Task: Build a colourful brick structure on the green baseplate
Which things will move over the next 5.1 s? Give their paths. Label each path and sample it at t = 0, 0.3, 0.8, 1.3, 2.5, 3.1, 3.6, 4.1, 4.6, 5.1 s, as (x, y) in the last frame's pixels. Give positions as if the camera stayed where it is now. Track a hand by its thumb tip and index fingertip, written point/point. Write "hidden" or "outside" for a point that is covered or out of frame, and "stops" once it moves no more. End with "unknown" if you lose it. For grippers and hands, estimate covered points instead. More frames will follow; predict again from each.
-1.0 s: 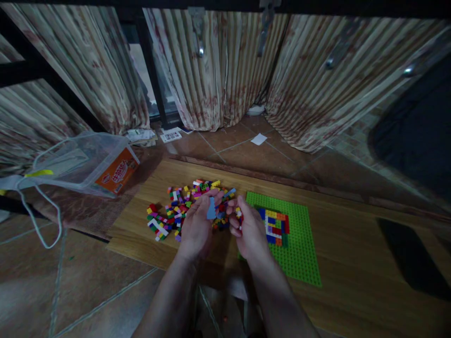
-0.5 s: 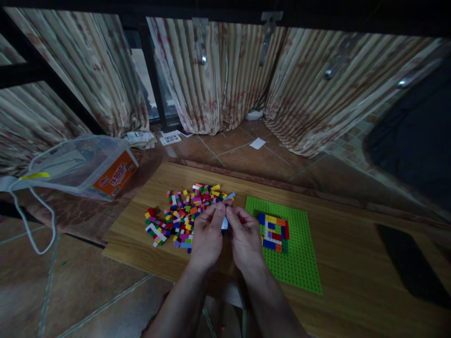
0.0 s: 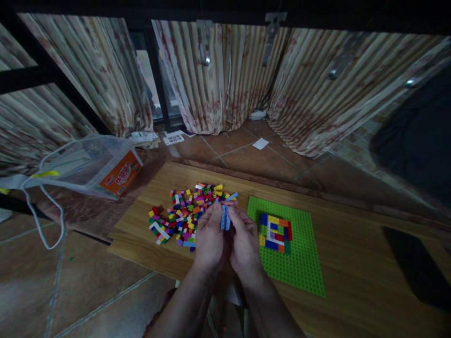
long light blue brick: (225, 218) (236, 224) (254, 212) (233, 198) (222, 205) stops
light blue brick: (189, 244) (189, 244) (189, 244) (189, 244) (189, 244) (192, 247) (187, 245) (213, 220) (219, 223) (223, 222)
right hand: (231, 208)/(225, 207) (238, 205)/(223, 206) (256, 198)/(252, 201) (233, 199)/(233, 195) (228, 206)/(229, 201) (198, 253)/(190, 245) (194, 250)/(191, 244) (218, 218)/(215, 217) (221, 216)/(220, 220) (223, 214)/(223, 218)

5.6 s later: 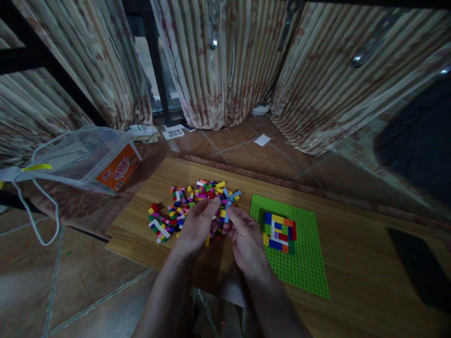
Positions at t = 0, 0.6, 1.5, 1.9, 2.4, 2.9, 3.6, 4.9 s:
light blue brick: (228, 212) (230, 214) (218, 216) (223, 214) (225, 213) (224, 216) (231, 214) (246, 212)
red brick: (154, 207) (154, 207) (154, 207) (154, 207) (154, 207) (165, 203) (185, 196) (224, 211)
left hand: (224, 200)/(223, 209) (233, 210)/(229, 218) (220, 200)/(219, 211) (190, 194)/(190, 197) (193, 196)/(196, 194) (145, 205)/(144, 204) (192, 199)/(183, 196) (229, 217)/(223, 210)
right hand: (228, 209)/(227, 213) (231, 207)/(229, 215) (223, 213)/(221, 218) (227, 211)/(229, 214) (228, 209)/(229, 212) (229, 210)/(232, 213) (235, 209)/(232, 204) (230, 207)/(228, 215)

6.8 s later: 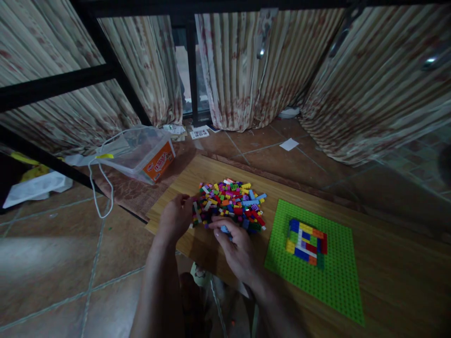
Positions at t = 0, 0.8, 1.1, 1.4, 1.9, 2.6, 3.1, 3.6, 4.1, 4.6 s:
light blue brick: (225, 230) (225, 234) (224, 234) (225, 233) (230, 228) (255, 216) (254, 217) (258, 214) (261, 211) (262, 212)
long white brick: (197, 213) (195, 209) (196, 211) (199, 207) (206, 200) (249, 198) (243, 207) (241, 205) (250, 206) (253, 205)
left hand: (191, 199)/(192, 200) (198, 216)/(191, 208) (201, 218)/(194, 204) (193, 215)/(193, 205) (205, 206)/(204, 196) (240, 209)/(237, 192) (246, 207)/(243, 207) (245, 201)/(245, 206) (251, 202)/(248, 209) (249, 203)/(247, 213)
right hand: (217, 230)/(208, 227) (214, 231)/(207, 234) (213, 231)/(207, 233) (214, 231)/(207, 229) (220, 223)/(212, 224) (242, 207)/(239, 209) (242, 213)/(237, 220) (246, 205)/(241, 207) (250, 205)/(247, 209) (249, 207)/(249, 215)

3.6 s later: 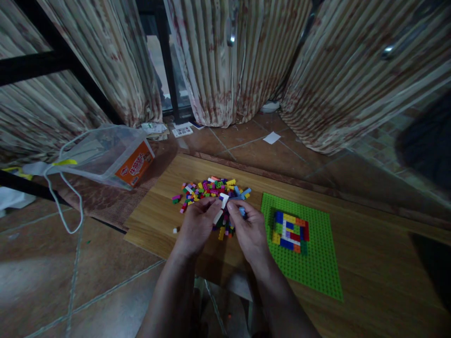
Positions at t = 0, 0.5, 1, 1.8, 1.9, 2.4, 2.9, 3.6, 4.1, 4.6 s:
light blue brick: (242, 211) (245, 209) (245, 209) (250, 208) (250, 208) (247, 210) (232, 215) (237, 210) stops
long white brick: (222, 206) (231, 205) (235, 203) (240, 201) (240, 200) (232, 206) (219, 208) (228, 206) stops
left hand: (227, 200)/(228, 205) (233, 201)/(232, 208) (232, 202)/(231, 211) (216, 194)/(217, 202) (211, 194)/(212, 199) (204, 188)/(210, 201) (212, 188)/(223, 189) (226, 199)/(226, 209) (227, 199)/(228, 211) (217, 193)/(218, 206)
right hand: (229, 204)/(225, 206) (233, 203)/(230, 207) (231, 206)/(232, 214) unknown

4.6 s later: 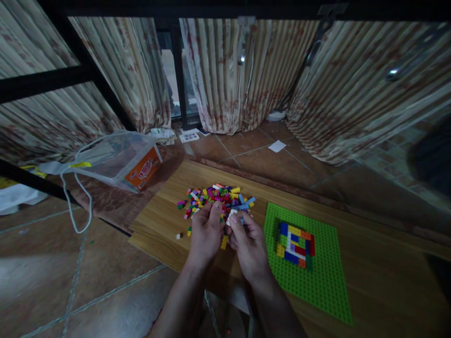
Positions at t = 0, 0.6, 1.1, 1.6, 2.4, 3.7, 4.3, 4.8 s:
light blue brick: (245, 221) (247, 221) (239, 227) (178, 248) (226, 255) (264, 200) (252, 200) (260, 195)
left hand: (223, 201)/(223, 214) (212, 202)/(212, 214) (169, 193)/(175, 199) (130, 198)/(137, 202) (175, 196)/(175, 197) (187, 197)/(182, 195) (189, 196)/(184, 195) (185, 194)/(181, 193)

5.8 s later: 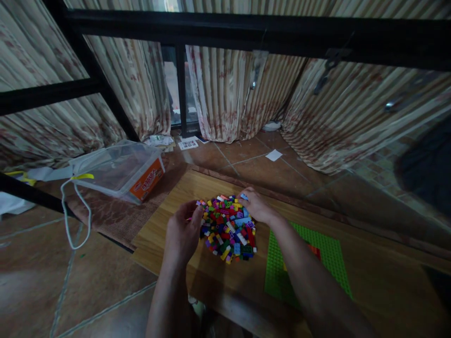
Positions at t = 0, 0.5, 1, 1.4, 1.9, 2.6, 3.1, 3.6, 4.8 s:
light blue brick: (244, 196) (240, 189) (216, 188) (210, 185) (249, 200) (327, 259) (358, 262) (352, 248) hidden
yellow brick: hidden (231, 192) (210, 194) (204, 192) (234, 205) (292, 247) (285, 248) hidden (279, 251)
left hand: (203, 206)/(201, 204) (203, 204)/(201, 203) (197, 203)/(197, 202) (195, 202)/(195, 202) (220, 209)/(219, 203) (315, 256)/(309, 244) (306, 244)/(296, 238) (309, 262)/(299, 254) (297, 260)/(294, 252)
right hand: (239, 200)/(236, 202) (234, 188)/(230, 191) (210, 189)/(209, 194) (204, 187)/(204, 191) (237, 198)/(235, 204) (317, 251)/(305, 254) (362, 254)/(348, 247) (354, 250)/(344, 247) (311, 250)/(306, 252)

